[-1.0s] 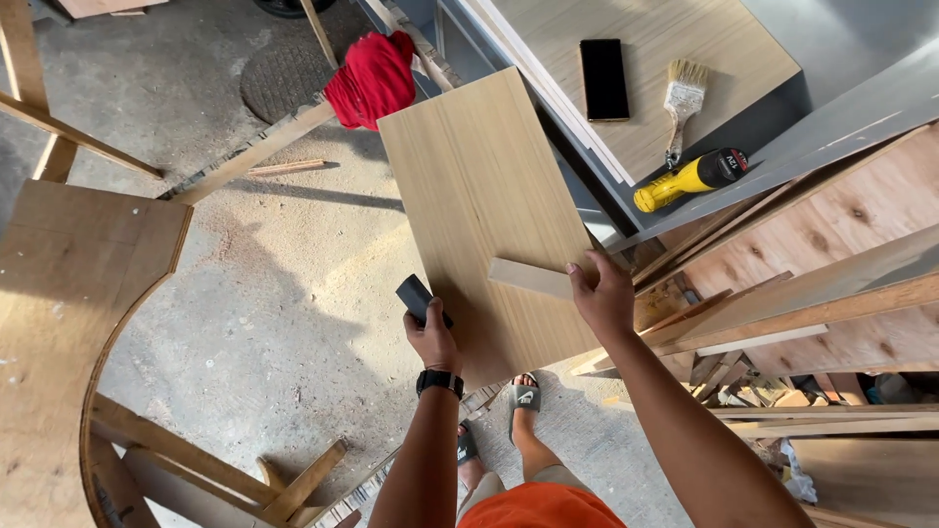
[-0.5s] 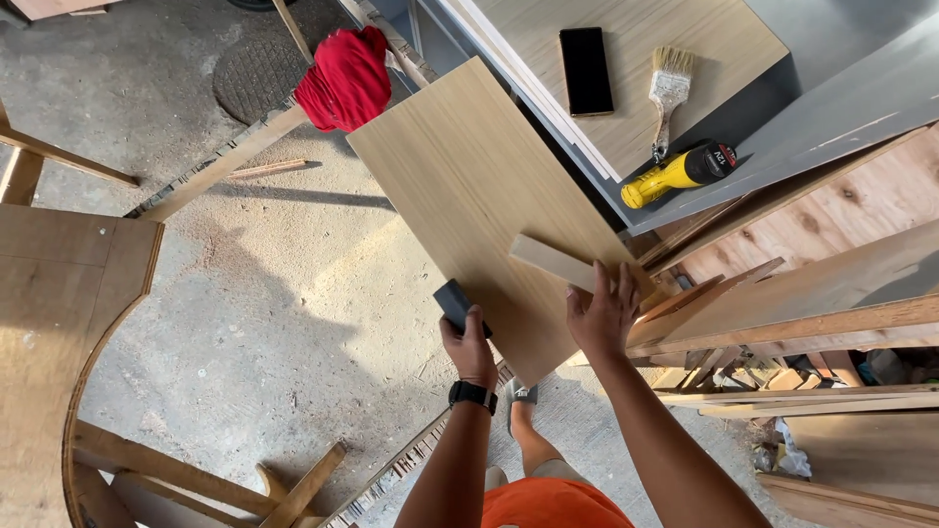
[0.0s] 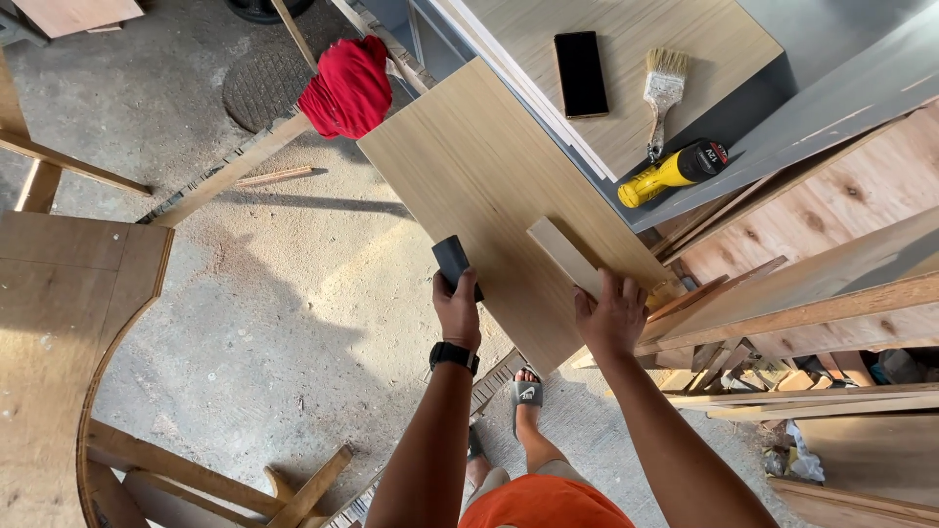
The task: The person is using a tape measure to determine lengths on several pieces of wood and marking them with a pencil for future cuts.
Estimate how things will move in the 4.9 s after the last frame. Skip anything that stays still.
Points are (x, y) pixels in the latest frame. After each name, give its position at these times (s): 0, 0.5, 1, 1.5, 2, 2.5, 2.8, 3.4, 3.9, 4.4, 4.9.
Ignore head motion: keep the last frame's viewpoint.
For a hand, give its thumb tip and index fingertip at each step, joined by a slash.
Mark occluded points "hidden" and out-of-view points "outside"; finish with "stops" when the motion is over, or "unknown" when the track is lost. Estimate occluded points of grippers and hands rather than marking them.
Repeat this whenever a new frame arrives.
black sanding block: (456, 267) (469, 343) (469, 382) (549, 263) (596, 212) stops
left hand: (475, 267)/(464, 271) (493, 355)/(475, 343) (481, 450)/(429, 394) (480, 466)/(463, 435) (516, 456)/(506, 428) (589, 479)/(588, 452) (623, 507)/(620, 481) (802, 523)/(793, 498) (788, 504)/(800, 486) outside (884, 486)/(879, 441)
right hand: (576, 295)/(602, 272) (554, 332)/(574, 300) (466, 401)/(474, 363) (532, 276)/(549, 259) (561, 293)/(575, 265) (633, 466)/(633, 453) (681, 484)/(677, 474) (856, 519)/(851, 504) (845, 527)/(842, 516) outside/(892, 468) outside/(897, 488)

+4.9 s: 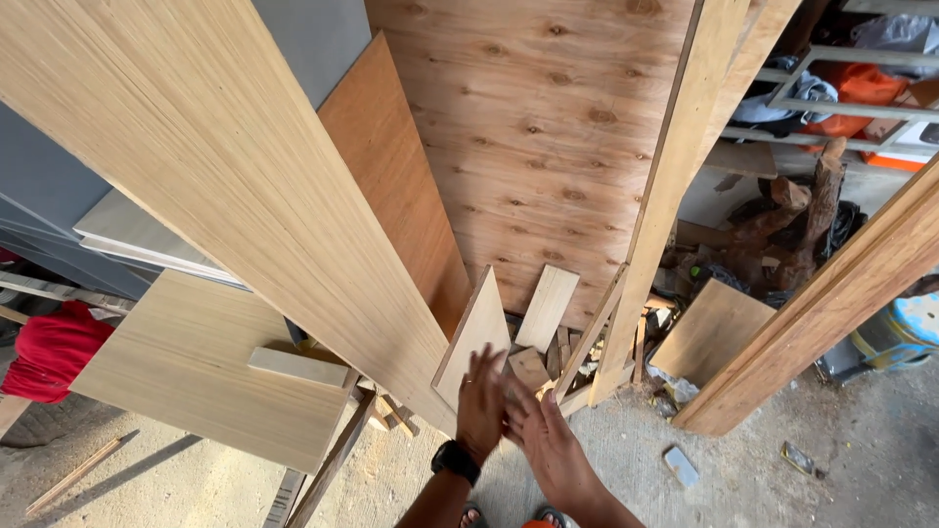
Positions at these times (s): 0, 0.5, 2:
left hand: (492, 377)/(504, 349) (467, 449)/(494, 463) (488, 327)/(494, 326)
right hand: (553, 391)/(507, 372) (577, 452)/(572, 446) (575, 280)/(566, 266)

